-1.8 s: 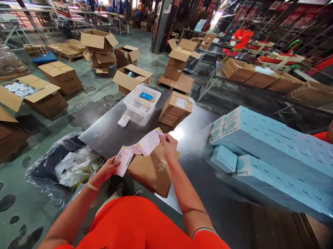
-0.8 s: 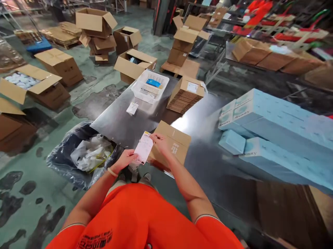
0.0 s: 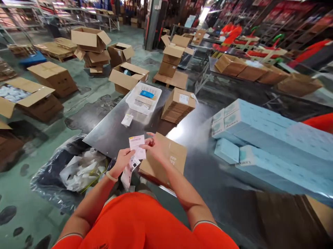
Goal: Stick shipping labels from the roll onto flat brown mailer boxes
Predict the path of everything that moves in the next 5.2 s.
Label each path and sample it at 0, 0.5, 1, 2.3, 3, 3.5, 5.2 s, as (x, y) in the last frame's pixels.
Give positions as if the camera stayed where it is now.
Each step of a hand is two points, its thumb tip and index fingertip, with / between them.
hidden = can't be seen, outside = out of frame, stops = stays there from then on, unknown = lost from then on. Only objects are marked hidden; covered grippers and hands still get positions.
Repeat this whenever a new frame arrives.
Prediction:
strip of shipping labels: (136, 165) (136, 162) (138, 162) (157, 188) (139, 187) (137, 185) (150, 170)
white paper slip: (137, 146) (152, 106) (142, 112) hidden hidden hidden hidden
right hand: (140, 147)/(143, 144) (151, 111)/(156, 115) (146, 115)/(147, 117) (162, 178)/(158, 176) (167, 166)/(164, 161) (160, 184)/(153, 176) unknown

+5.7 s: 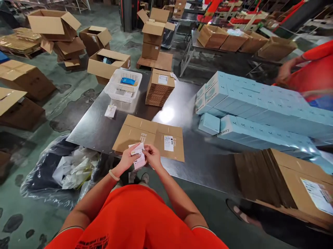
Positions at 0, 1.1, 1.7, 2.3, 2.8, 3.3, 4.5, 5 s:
strip of shipping labels: (138, 156) (127, 163) (123, 160) (130, 161) (126, 167) (134, 160) (134, 166) (127, 166)
flat brown mailer box: (135, 135) (135, 135) (140, 138) (177, 146) (177, 146) (177, 146) hidden hidden
flat brown mailer box: hidden hidden hidden (137, 137) (137, 137) (137, 137) (169, 142) (185, 149)
left hand: (141, 155)/(140, 144) (130, 170)/(129, 170) (126, 151)/(126, 147) (130, 158)/(127, 151) (128, 168)/(126, 161) (136, 168)/(133, 165) (137, 159)/(138, 157) (126, 164)/(123, 156)
right hand: (141, 151)/(143, 147) (141, 132)/(143, 130) (157, 140)/(159, 139) (137, 164)/(138, 161) (127, 163)/(127, 162) (139, 150)/(138, 152) (186, 148)/(182, 146) (130, 176)/(131, 174)

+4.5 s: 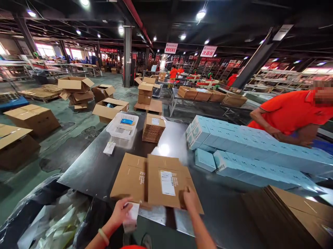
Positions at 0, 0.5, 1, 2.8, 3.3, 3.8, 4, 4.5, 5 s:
strip of shipping labels: (131, 215) (122, 214) (121, 223) (109, 207) (126, 223) (125, 214) (117, 222) (128, 212) (131, 214)
flat brown mailer box: (168, 182) (185, 190) (185, 190) (185, 190) hidden hidden hidden hidden hidden
flat brown mailer box: (130, 178) (130, 178) (130, 178) (145, 179) (182, 189) (170, 179) stops
left hand: (134, 204)/(135, 202) (122, 210)/(119, 200) (126, 219)/(124, 211) (123, 203)/(124, 194) (131, 221)/(129, 216) (123, 210)/(122, 205) (113, 203)/(112, 205) (131, 209)/(128, 203) (136, 219)/(132, 221)
right hand: (186, 189)/(181, 186) (125, 231)/(127, 228) (122, 211)/(124, 210) (163, 186)/(162, 186) (197, 202)/(201, 200) (135, 233)/(132, 221) (124, 228)/(124, 225) (130, 206)/(129, 208) (140, 171)/(139, 172)

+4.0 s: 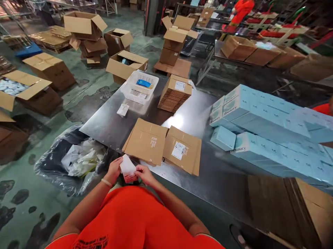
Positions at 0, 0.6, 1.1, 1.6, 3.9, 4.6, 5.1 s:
strip of shipping labels: (128, 168) (137, 164) (139, 165) (127, 160) (135, 162) (123, 163) (136, 164)
flat brown mailer box: (146, 141) (146, 141) (146, 141) (144, 141) (186, 150) (186, 150) hidden
flat brown mailer box: hidden hidden hidden hidden (143, 140) (145, 141) (165, 147)
left hand: (126, 156)/(124, 157) (140, 163)/(138, 158) (143, 170)/(140, 170) (131, 153)/(131, 149) (139, 166)/(138, 165) (129, 151)/(129, 146) (139, 162)/(138, 157)
right hand: (133, 173)/(133, 171) (139, 161)/(138, 161) (152, 136)/(150, 137) (158, 144)/(163, 140) (150, 137)/(150, 139) (158, 147)/(162, 144) unknown

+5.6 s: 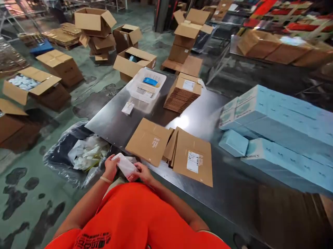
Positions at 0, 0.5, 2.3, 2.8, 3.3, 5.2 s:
strip of shipping labels: (126, 167) (135, 166) (130, 158) (143, 166) (130, 167) (140, 163)
flat brown mailer box: (148, 141) (148, 141) (149, 140) (198, 158) (204, 159) (204, 159)
flat brown mailer box: hidden hidden hidden (148, 141) (148, 141) (169, 145)
left hand: (123, 154)/(118, 153) (136, 166)/(135, 161) (130, 148)/(130, 143) (147, 168)/(147, 163) (127, 154)/(127, 156) (143, 158)/(145, 151)
right hand: (130, 172)/(132, 169) (135, 162)/(136, 161) (163, 151)/(165, 149) (222, 168)/(219, 167) (133, 169)/(135, 169) (185, 155)/(185, 152)

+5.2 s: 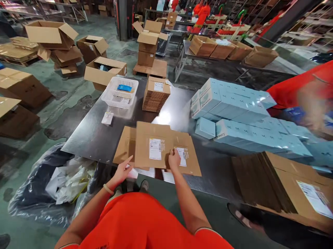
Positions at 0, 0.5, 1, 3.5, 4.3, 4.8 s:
strip of shipping labels: (131, 172) (132, 179) (126, 180) (125, 173) (127, 174) (129, 168)
flat brown mailer box: (155, 145) (179, 152) (177, 153) hidden hidden hidden
left hand: (133, 166)/(133, 158) (133, 181)/(133, 171) (119, 169)/(118, 168) (124, 166)/(119, 160) (132, 173)/(129, 169) (134, 171)/(131, 167)
right hand: (170, 151)/(170, 148) (181, 155)/(189, 149) (127, 173)/(128, 170) (129, 180)/(130, 178) (133, 165)/(134, 170) (133, 162)/(132, 165)

